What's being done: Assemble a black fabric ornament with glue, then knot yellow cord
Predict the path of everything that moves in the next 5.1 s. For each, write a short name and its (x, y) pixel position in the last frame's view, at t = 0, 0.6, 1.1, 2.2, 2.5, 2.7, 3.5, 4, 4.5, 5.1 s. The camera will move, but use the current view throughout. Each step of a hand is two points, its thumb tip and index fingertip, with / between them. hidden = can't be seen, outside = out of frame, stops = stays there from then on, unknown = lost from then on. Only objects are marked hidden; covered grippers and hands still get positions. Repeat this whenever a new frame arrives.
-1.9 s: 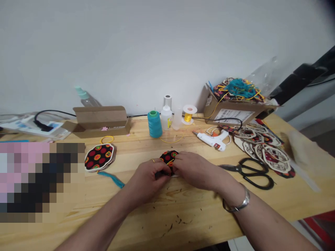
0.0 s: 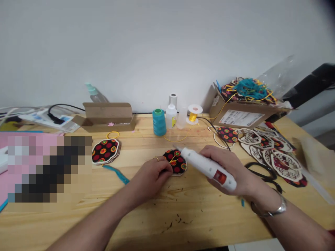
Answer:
white hot glue gun: (208, 168) (205, 184) (204, 182) (203, 182) (205, 181) (203, 182) (205, 179) stops
teal tassel with yellow cord: (172, 161) (172, 160) (172, 160) (172, 160) (172, 160) (172, 160) (169, 153) (177, 185) (179, 180) (177, 177)
left hand: (171, 171)/(172, 177) (170, 170)/(173, 175) (170, 171)/(173, 176) (171, 170)/(173, 175) (170, 170)/(173, 176) (170, 171)/(173, 176) (166, 162)/(169, 161) (170, 198)/(178, 193) (171, 193)/(179, 186) (170, 188)/(176, 182)
right hand: (208, 175)/(201, 164) (201, 197)/(206, 183) (200, 192)/(206, 181) (198, 190)/(207, 180) (200, 189)/(209, 180) (198, 191)/(208, 181) (201, 187)/(210, 179) stops

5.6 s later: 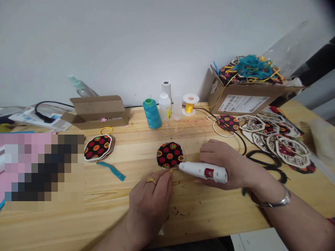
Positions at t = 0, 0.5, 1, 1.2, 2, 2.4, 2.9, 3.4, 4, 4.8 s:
white hot glue gun: (203, 171) (206, 168) (223, 164) (229, 158) (214, 134) (204, 156) (201, 168) (199, 168) (197, 169) (196, 167)
black patterned fabric ornament: (170, 156) (170, 156) (172, 157) (171, 153) (169, 148) stops
teal tassel with yellow cord: (173, 169) (171, 171) hidden hidden hidden hidden (165, 163) (165, 162) (138, 197) (138, 197)
left hand: (169, 178)/(172, 174) (169, 176)/(171, 172) (164, 175)/(168, 167) (162, 168)/(164, 162) (158, 162)/(160, 154) (158, 162)/(158, 162) (163, 165)/(162, 170) (161, 165)/(163, 167) (163, 156)/(169, 156) (164, 157)/(169, 158)
right hand: (200, 182)/(207, 172) (203, 181)/(211, 171) (218, 181)/(229, 173) (222, 174)/(230, 168) (203, 146)/(219, 147) (198, 165)/(206, 160) (196, 177)/(204, 168) (196, 177)/(203, 168) (193, 177)/(200, 168) (191, 176)/(200, 167)

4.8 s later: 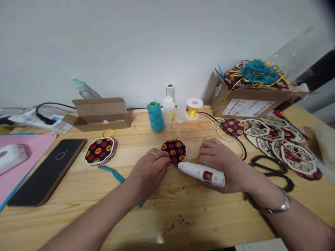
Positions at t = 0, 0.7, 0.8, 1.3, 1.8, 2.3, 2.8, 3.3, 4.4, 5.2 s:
teal tassel with yellow cord: (142, 204) (142, 203) (142, 203) (141, 204) (142, 204) (142, 203) (143, 201) (143, 201) (153, 190) (154, 190)

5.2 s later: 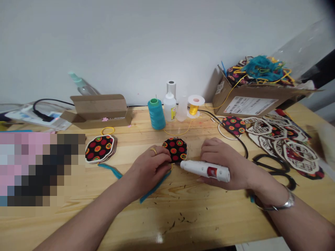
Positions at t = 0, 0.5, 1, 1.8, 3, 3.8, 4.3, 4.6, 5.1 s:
white hot glue gun: (205, 169) (213, 141) (206, 147) (209, 147) (205, 148) (202, 152) (206, 139) stops
left hand: (169, 164)/(174, 164) (168, 164)/(176, 159) (169, 165)/(177, 161) (168, 166)/(177, 165) (176, 150)/(180, 145) (180, 151)/(184, 158) (116, 114)/(118, 117) (112, 115)/(112, 109) (106, 117)/(101, 97)
right hand: (201, 181)/(207, 173) (208, 147)/(217, 143) (224, 152)/(210, 133) (186, 176)/(177, 168) (222, 148)/(205, 145) (220, 153)/(200, 145) (223, 142)/(205, 135) (223, 142)/(206, 134) (222, 142)/(204, 131)

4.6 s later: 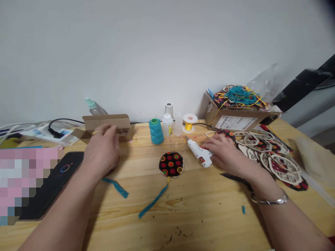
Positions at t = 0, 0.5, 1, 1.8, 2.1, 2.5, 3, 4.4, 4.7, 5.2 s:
black patterned fabric ornament: (171, 164) (171, 164) (171, 165) (172, 166) (171, 178) (171, 178) (171, 178) (170, 176) (170, 177) (168, 176)
teal tassel with yellow cord: (154, 201) (154, 201) (154, 201) (154, 203) (157, 216) (157, 217) (159, 216) (155, 217) stops
left hand: (120, 133)/(120, 128) (117, 136)/(117, 122) (148, 160)/(159, 151) (159, 160)/(159, 151) (158, 163)/(157, 156) (167, 178)/(166, 177) (166, 180)/(166, 179) (166, 192)/(170, 178) (169, 191)/(171, 176) (168, 190)/(171, 173)
right hand: (215, 155)/(200, 149) (214, 155)/(198, 146) (175, 179)/(170, 158) (171, 178)/(175, 150) (173, 176)/(174, 152) (185, 174)/(171, 166) (185, 175)/(173, 169) (175, 174)/(172, 168) (176, 173)/(172, 168) (176, 179)/(174, 156)

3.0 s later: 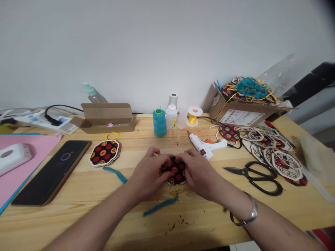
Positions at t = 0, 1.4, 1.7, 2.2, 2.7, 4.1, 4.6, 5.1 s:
black patterned fabric ornament: (174, 170) (174, 169) (174, 169) (173, 168) (173, 165) (168, 166) (135, 152) (133, 153)
teal tassel with yellow cord: (162, 206) (159, 206) (159, 207) (159, 207) (149, 215) (155, 209) (135, 197) (136, 213)
left hand: (169, 172)/(169, 171) (170, 183)/(174, 170) (172, 183)/(175, 168) (171, 181)/(174, 165) (141, 139)/(147, 134) (170, 175)/(169, 146) (141, 158)/(144, 140) (156, 167)/(164, 153)
right hand: (188, 168)/(176, 161) (180, 166)/(177, 161) (180, 165)/(176, 161) (182, 171)/(180, 148) (162, 224)/(145, 202) (196, 176)/(198, 183) (197, 174)/(198, 183) (194, 172)/(196, 181)

